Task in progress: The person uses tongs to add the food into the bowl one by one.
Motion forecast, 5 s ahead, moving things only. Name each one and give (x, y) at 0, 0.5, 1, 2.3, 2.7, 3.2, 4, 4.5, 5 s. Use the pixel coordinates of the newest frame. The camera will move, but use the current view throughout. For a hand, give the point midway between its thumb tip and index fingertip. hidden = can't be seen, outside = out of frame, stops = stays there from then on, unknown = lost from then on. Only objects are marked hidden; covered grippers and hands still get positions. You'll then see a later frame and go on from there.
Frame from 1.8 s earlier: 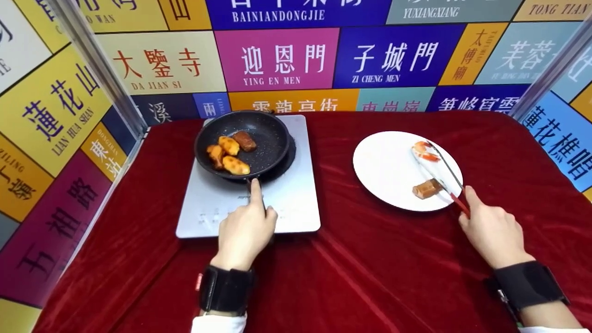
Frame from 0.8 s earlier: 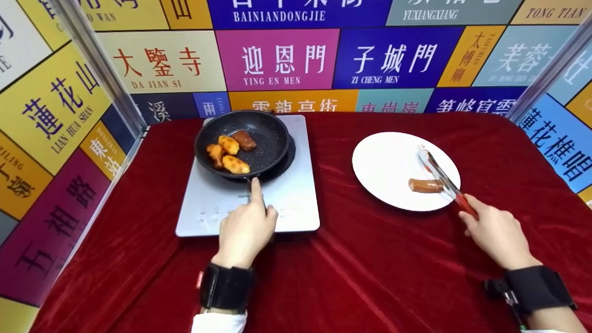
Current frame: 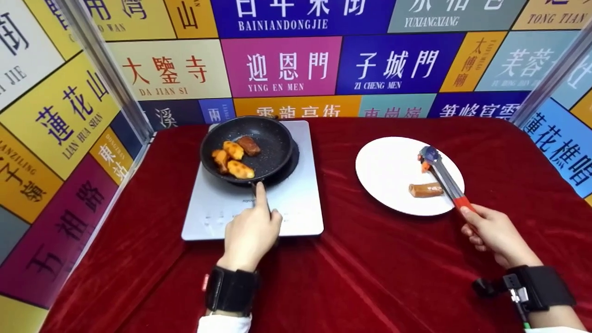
metal tongs with red handles: (449, 184) (437, 179) (402, 176) (329, 168) (311, 173) (308, 176) (304, 168) (301, 161) (298, 159)
orange and white shrimp: (425, 163) (412, 154) (376, 146) (299, 137) (280, 147) (276, 151) (272, 157) (269, 160) (267, 161)
right hand: (464, 206) (452, 203) (417, 200) (348, 189) (332, 196) (328, 197) (331, 184) (331, 172) (330, 169)

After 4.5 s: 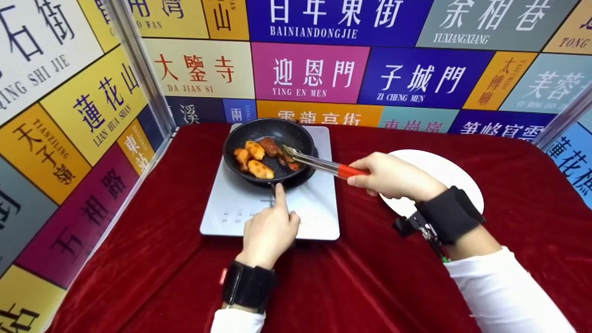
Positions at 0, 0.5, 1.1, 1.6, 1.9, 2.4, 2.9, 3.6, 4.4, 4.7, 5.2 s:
metal tongs with red handles: (326, 166) (322, 164) (316, 167) (322, 180) (323, 185) (329, 190) (339, 198) (376, 206) (447, 222) (460, 233) (476, 244)
orange and white shrimp: (290, 163) (288, 163) (278, 165) stops
right hand: (354, 179) (354, 176) (350, 181) (352, 196) (353, 205) (357, 215) (371, 222) (408, 232) (472, 245) (487, 253) (503, 263)

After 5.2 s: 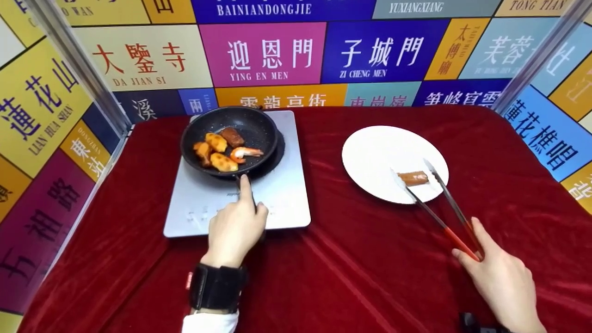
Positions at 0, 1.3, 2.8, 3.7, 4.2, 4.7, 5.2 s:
metal tongs with red handles: (440, 213) (440, 206) (418, 189) (347, 164) (312, 151) (296, 148) (288, 147)
brown sausage piece: (413, 178) (419, 174) (385, 155) (308, 131) (273, 125) (262, 125) (250, 125)
right hand: (466, 228) (463, 225) (443, 228) (375, 200) (341, 177) (326, 166) (319, 156)

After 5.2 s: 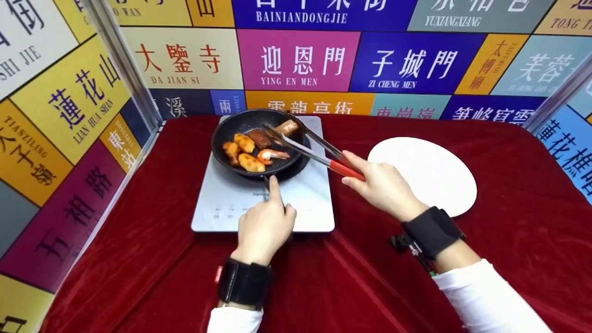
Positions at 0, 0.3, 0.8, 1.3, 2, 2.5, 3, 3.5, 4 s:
metal tongs with red handles: (318, 152) (319, 148) (314, 139) (309, 142) (307, 145) (329, 139) (373, 182) (369, 202) (371, 211)
right hand: (349, 163) (348, 156) (341, 143) (336, 148) (333, 148) (362, 155) (400, 205) (395, 224) (393, 232)

